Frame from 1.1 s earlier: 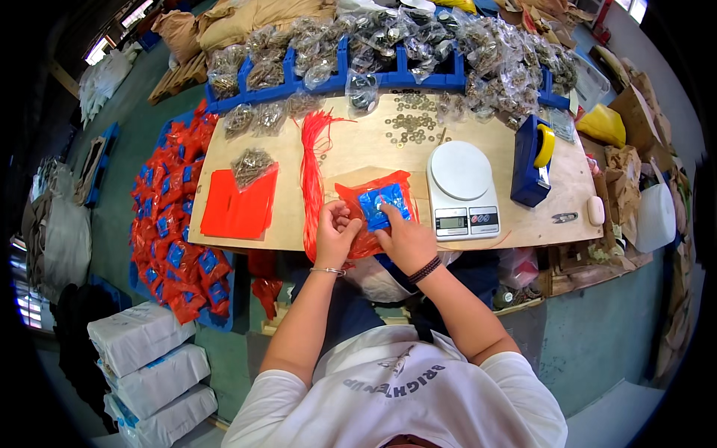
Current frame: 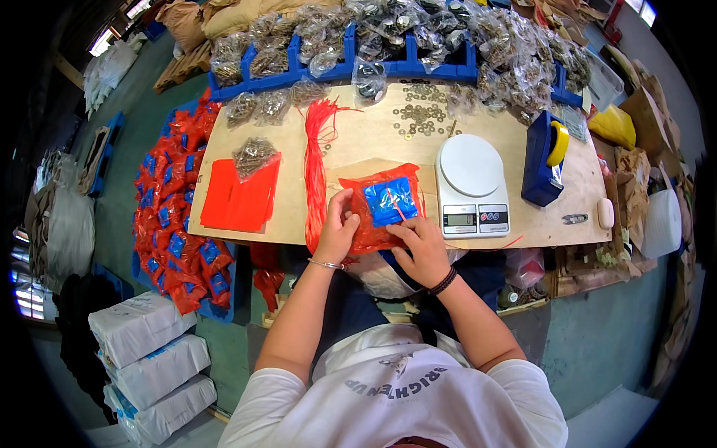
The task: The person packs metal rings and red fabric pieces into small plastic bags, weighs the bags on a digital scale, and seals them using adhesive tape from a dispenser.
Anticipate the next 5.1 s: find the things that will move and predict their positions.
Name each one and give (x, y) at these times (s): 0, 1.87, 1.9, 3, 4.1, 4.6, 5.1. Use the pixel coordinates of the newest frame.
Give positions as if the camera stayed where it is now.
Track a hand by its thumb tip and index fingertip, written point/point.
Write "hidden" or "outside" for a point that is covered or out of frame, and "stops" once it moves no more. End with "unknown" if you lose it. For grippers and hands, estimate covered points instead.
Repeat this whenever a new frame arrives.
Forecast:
left hand: (359, 214)/(349, 190) (371, 214)/(356, 191) (370, 214)/(355, 191) (374, 221)/(353, 188) (412, 209)/(408, 209) (405, 245)/(403, 242) (404, 222)/(403, 212)
right hand: (399, 248)/(393, 231) (557, 185)/(560, 180) (555, 183)/(558, 180) (532, 198)/(533, 204) (520, 204)/(524, 217) (433, 192)/(439, 195) (405, 183)/(417, 187)

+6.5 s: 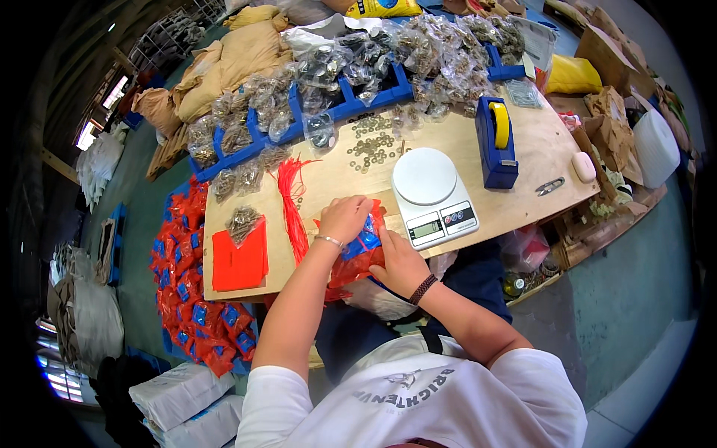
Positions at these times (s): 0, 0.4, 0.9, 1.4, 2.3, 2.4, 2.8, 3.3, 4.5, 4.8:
left hand: (368, 204)/(362, 202) (371, 200)/(365, 206) (373, 200)/(368, 208) (376, 200)/(374, 207) (364, 215)/(361, 211) (365, 216)/(363, 211) (366, 218)/(366, 209) (374, 214)/(379, 206) (365, 233)/(353, 233) (358, 229)/(350, 229)

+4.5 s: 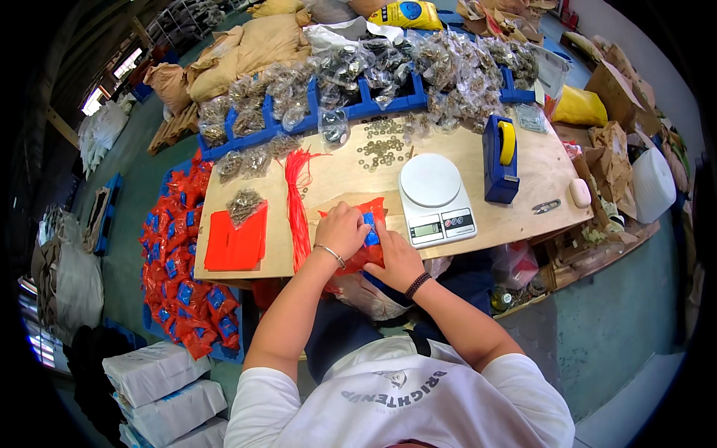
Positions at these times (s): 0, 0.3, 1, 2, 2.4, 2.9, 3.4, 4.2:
filled red bag with blue label: (358, 237) (361, 236) (355, 238) (375, 226) (427, 167) (430, 170) (431, 170) (403, 200)
left hand: (367, 229)/(355, 228) (361, 224)/(352, 223) (415, 349)/(420, 342) (374, 260)/(338, 219) (411, 198)/(385, 164) (390, 206)/(385, 196) (401, 199)/(400, 199) (384, 228)/(386, 245)
right hand: (369, 268)/(383, 223) (373, 269)/(382, 226) (376, 270)/(383, 229) (402, 256)/(402, 221) (448, 197)/(459, 159) (492, 194)/(488, 200) stops

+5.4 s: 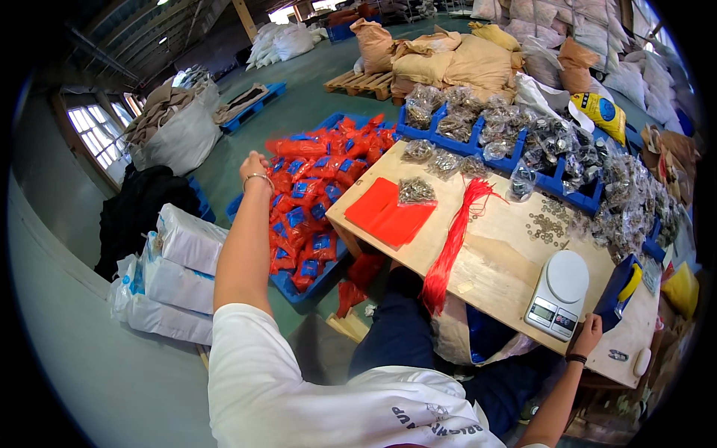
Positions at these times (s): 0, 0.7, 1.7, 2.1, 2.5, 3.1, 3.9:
plain red plastic bag: (391, 213) (395, 210) (459, 258) (475, 260) (473, 261) (486, 269) (482, 268)
clear bag of metal parts: (444, 164) (444, 164) (444, 164) (444, 164) (444, 164) (446, 163) (571, 270)
left hand: (251, 149)/(261, 155) (410, 239)/(407, 237) (466, 269)/(463, 266) (481, 271)/(479, 270) (455, 200)/(451, 197) (438, 177)/(436, 174) (559, 265)/(560, 259)
right hand: (591, 313)/(586, 320) (586, 319)/(582, 324) (555, 306)/(555, 304) (482, 300)/(491, 283) (479, 305)/(486, 288) (476, 307)/(484, 292) (478, 292)/(484, 276)

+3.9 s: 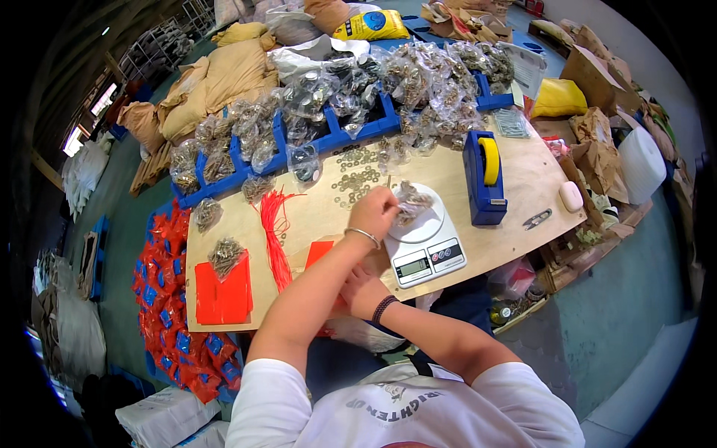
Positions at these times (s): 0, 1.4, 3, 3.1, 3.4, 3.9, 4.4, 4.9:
plain red plastic bag: (326, 274) (324, 264) (327, 262) (326, 262) (319, 267) (317, 263) (317, 266) (333, 277)
clear bag of metal parts: (410, 205) (412, 210) (357, 280) (352, 282) (350, 279) (344, 276) hidden hidden
left hand: (396, 209)/(391, 202) (321, 271)/(315, 264) (327, 268)/(326, 266) (326, 268)/(325, 266) (326, 275)/(323, 276) (333, 293)/(328, 294) (327, 279)/(320, 278) (313, 246)/(309, 242)
right hand: (344, 292)/(337, 275) (345, 302)/(338, 289) (377, 272)/(368, 269) (372, 276)/(363, 273) (361, 270)/(354, 267) (354, 264)/(345, 258) (340, 294)/(340, 289) (357, 302)/(360, 299)

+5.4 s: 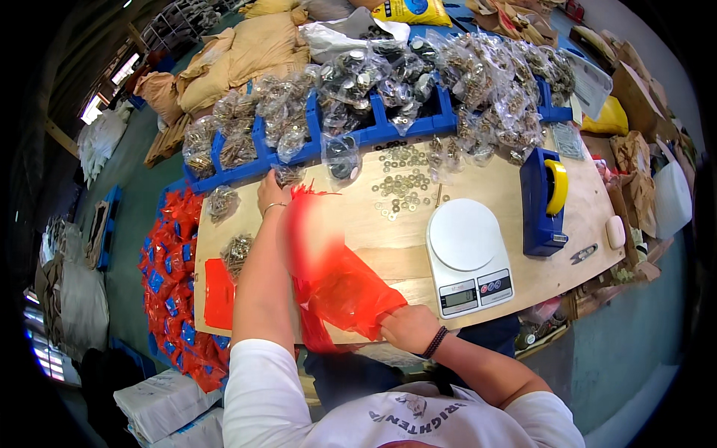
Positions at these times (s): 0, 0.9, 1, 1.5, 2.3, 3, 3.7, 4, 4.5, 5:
plain red plastic bag: (350, 291) (348, 290) (361, 298) (355, 290) (348, 289) (347, 296) (348, 292) (344, 287) (347, 270) (355, 263)
clear bag of metal parts: (288, 175) (403, 193) (450, 210) (462, 227) (462, 227) (460, 219) (428, 326) (392, 314) hidden hidden
left hand: (282, 187)/(269, 172) (379, 178)/(377, 173) (433, 200)/(432, 194) (387, 296)/(382, 268) (367, 311)/(363, 309) (357, 326)/(353, 321) (377, 321)/(373, 320) (376, 321)/(371, 320) (357, 303)/(354, 301) (375, 282)/(371, 277)
right hand: (383, 331)/(388, 325) (379, 324)/(383, 320) (379, 322)/(381, 318) (379, 322)/(378, 316) (379, 323)/(386, 318) (475, 212)/(481, 191) (434, 310)/(435, 305) (395, 304)/(387, 299) (352, 278)/(351, 265) (378, 340)/(373, 309)

